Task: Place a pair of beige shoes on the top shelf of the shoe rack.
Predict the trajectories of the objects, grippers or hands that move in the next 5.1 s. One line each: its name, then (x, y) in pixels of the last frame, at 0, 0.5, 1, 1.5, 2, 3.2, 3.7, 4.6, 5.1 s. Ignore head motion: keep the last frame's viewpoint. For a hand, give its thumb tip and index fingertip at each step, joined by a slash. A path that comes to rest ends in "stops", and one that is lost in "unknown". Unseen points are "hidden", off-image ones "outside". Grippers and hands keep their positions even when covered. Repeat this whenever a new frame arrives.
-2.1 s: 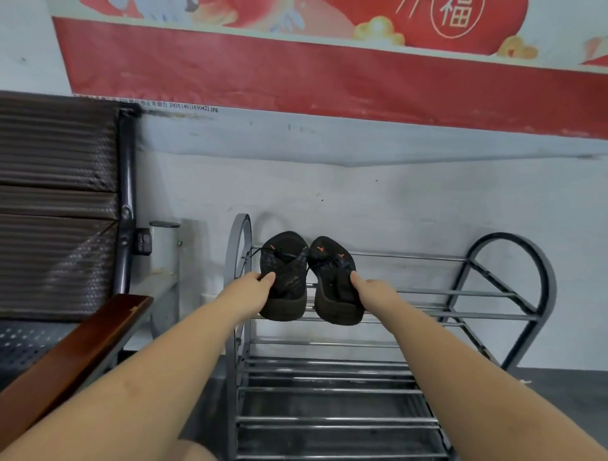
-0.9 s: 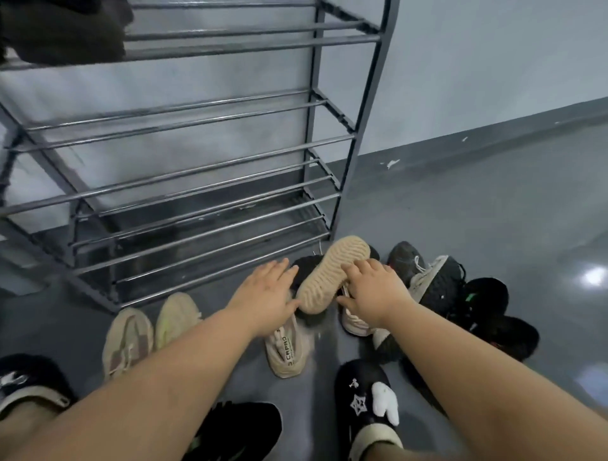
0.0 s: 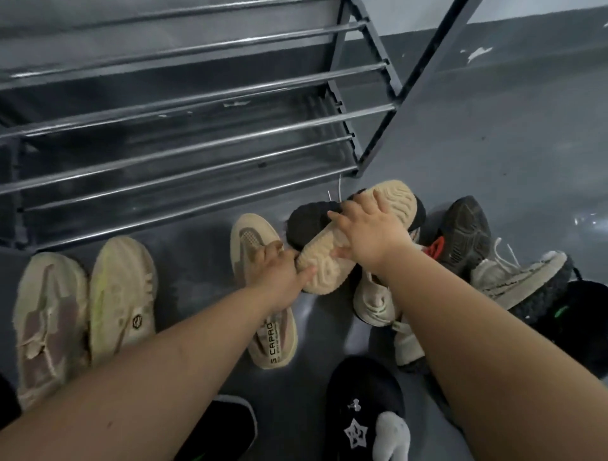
beige sneaker with yellow accent: (123, 297) (123, 297) (123, 297) (123, 297) (123, 297) (117, 323) (131, 356) hidden hidden
beige sneaker with yellow accent: (353, 238) (255, 248) (108, 261) (171, 306) (156, 326) (179, 304) (226, 343) hidden hidden
left hand: (315, 263)/(299, 251) (197, 282)/(191, 242) outside (67, 377)/(98, 314) (110, 377)/(141, 362) (91, 360)/(110, 348) (94, 398)/(114, 392) unknown
right hand: (328, 245)/(326, 203) (226, 272)/(264, 226) (61, 275)/(183, 241) (116, 349)/(140, 320) (126, 354)/(137, 353) (179, 344)/(184, 319) (230, 396)/(232, 368) unknown

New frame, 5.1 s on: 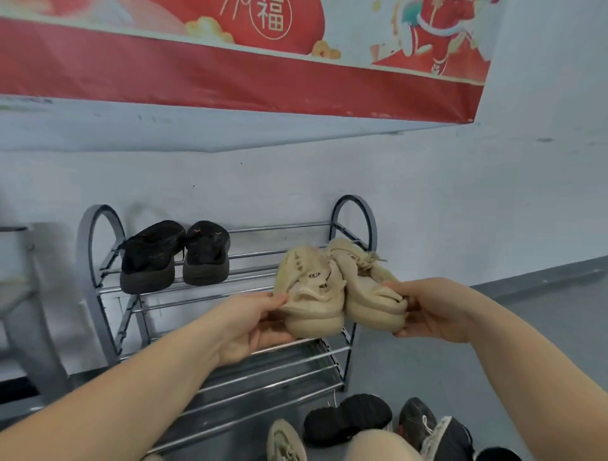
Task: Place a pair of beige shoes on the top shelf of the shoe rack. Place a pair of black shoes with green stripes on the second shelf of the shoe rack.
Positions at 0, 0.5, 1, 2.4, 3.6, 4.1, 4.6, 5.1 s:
beige sneaker with yellow accent: (310, 291) (297, 242) (293, 229) (293, 239) stops
beige sneaker with yellow accent: (367, 285) (347, 241) (333, 228) (333, 244) stops
off-white knit sneaker with black sole: (448, 440) hidden hidden hidden outside outside (314, 400) (235, 444)
left hand: (288, 298)/(300, 301) (280, 253)/(290, 254) (279, 235)/(286, 239) (316, 339)/(309, 298) outside/(407, 456) (413, 454)/(408, 449) (303, 395)/(305, 394) (223, 451)/(221, 444)
right hand: (377, 290)/(375, 301) (357, 246)/(354, 257) (344, 231)/(342, 237) (330, 335)/(335, 306) (422, 452)/(425, 424) (420, 440)/(438, 416) (321, 399)/(337, 357) (225, 419)/(231, 427)

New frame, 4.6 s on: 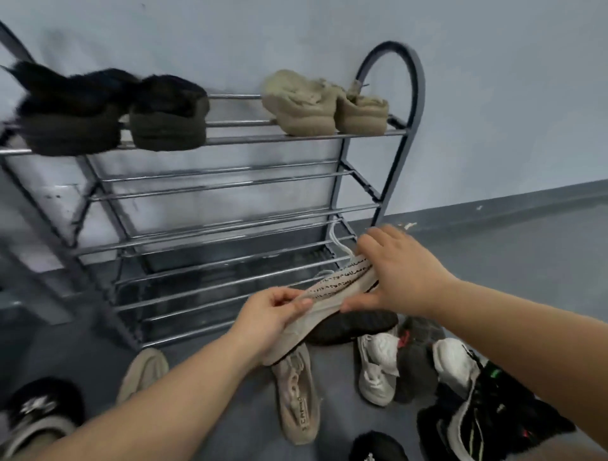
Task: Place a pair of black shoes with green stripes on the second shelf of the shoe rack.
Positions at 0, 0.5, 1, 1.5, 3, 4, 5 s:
off-white knit sneaker with black sole: (323, 306) (226, 349) (238, 374) (211, 395) (198, 387) stops
black sneaker with green stripes: (489, 413) (489, 413) (489, 413) (489, 413) (489, 413) (489, 413) (491, 350)
left hand: (311, 301)/(313, 301) (212, 359)/(210, 350) (200, 372)/(202, 393) (181, 394)/(189, 409) (255, 430)/(252, 377) (456, 386)/(446, 350) (463, 367)/(461, 350)
right hand: (338, 307)/(358, 259) (212, 326)/(221, 332) (248, 349)/(243, 349) (220, 370)/(215, 377) (282, 425)/(290, 362) (525, 374)/(524, 333) (478, 360)/(508, 338)

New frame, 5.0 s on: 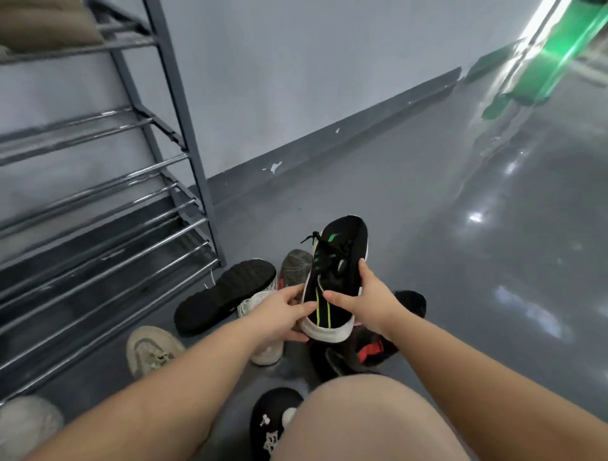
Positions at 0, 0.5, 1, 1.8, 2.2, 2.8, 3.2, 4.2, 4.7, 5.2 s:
black sneaker with green stripes: (335, 278) (76, 270) outside outside (11, 446) outside outside stops
left hand: (315, 304)/(315, 286) (61, 297)/(83, 283) outside outside outside outside outside outside outside outside
right hand: (323, 293)/(352, 257) (64, 286)/(127, 246) outside/(1, 311) (41, 460)/(93, 388) (47, 460)/(94, 386) outside/(88, 387) outside/(114, 397) outside outside outside

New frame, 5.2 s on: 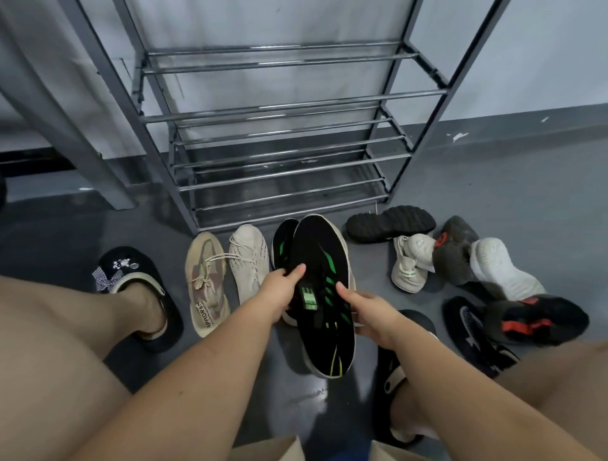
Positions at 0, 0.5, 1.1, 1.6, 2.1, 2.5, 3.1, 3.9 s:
black sneaker with green stripes: (285, 252) (295, 264) (296, 263) (289, 271) (295, 243) (287, 193) (209, 78) (199, 92)
black sneaker with green stripes: (323, 295) (337, 265) (334, 263) (332, 264) (348, 244) (358, 198) (286, 81) (252, 77)
left hand: (305, 263)/(300, 271) (297, 272)/(291, 280) (303, 302)/(287, 295) (274, 293)/(280, 286) (277, 271)/(287, 260) (261, 224)/(281, 218) (182, 103)/(198, 98) (171, 96)/(182, 102)
right hand: (333, 286)/(331, 296) (353, 274)/(346, 277) (347, 275)/(349, 274) (347, 279)/(347, 273) (367, 258)/(363, 250) (380, 210)/(368, 206) (309, 84)/(303, 91) (276, 68)/(276, 96)

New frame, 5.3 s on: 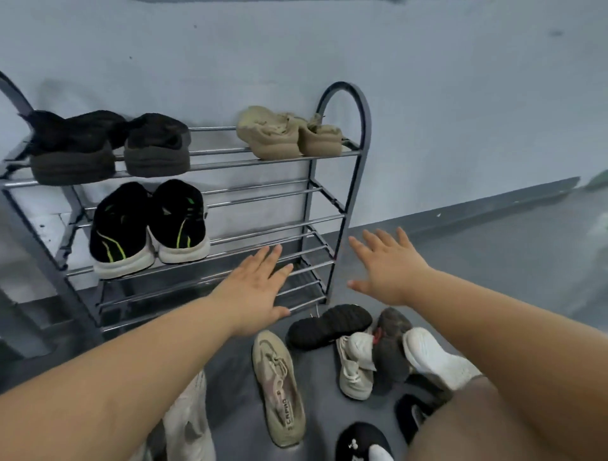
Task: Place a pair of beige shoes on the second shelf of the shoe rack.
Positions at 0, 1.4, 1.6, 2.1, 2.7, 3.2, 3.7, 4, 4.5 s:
white sneaker with ribbed white sole: (437, 359) (431, 354) (428, 346) (376, 272) (229, 329) (208, 318) (223, 335) (236, 353) (230, 377)
left hand: (294, 304)/(293, 254) (418, 345)/(402, 341) (414, 338)/(409, 336) (341, 255)/(343, 248) (214, 292)/(220, 275) (217, 324)/(225, 290) (209, 322)/(225, 340) (223, 357)/(238, 355) (213, 405)/(230, 392)
right hand: (345, 277)/(348, 230) (423, 336)/(428, 339) (421, 330)/(425, 334) (357, 245)/(360, 245) (238, 284)/(241, 282) (228, 277)/(228, 313) (235, 325)/(231, 332) (247, 340)/(255, 356) (235, 380)/(242, 384)

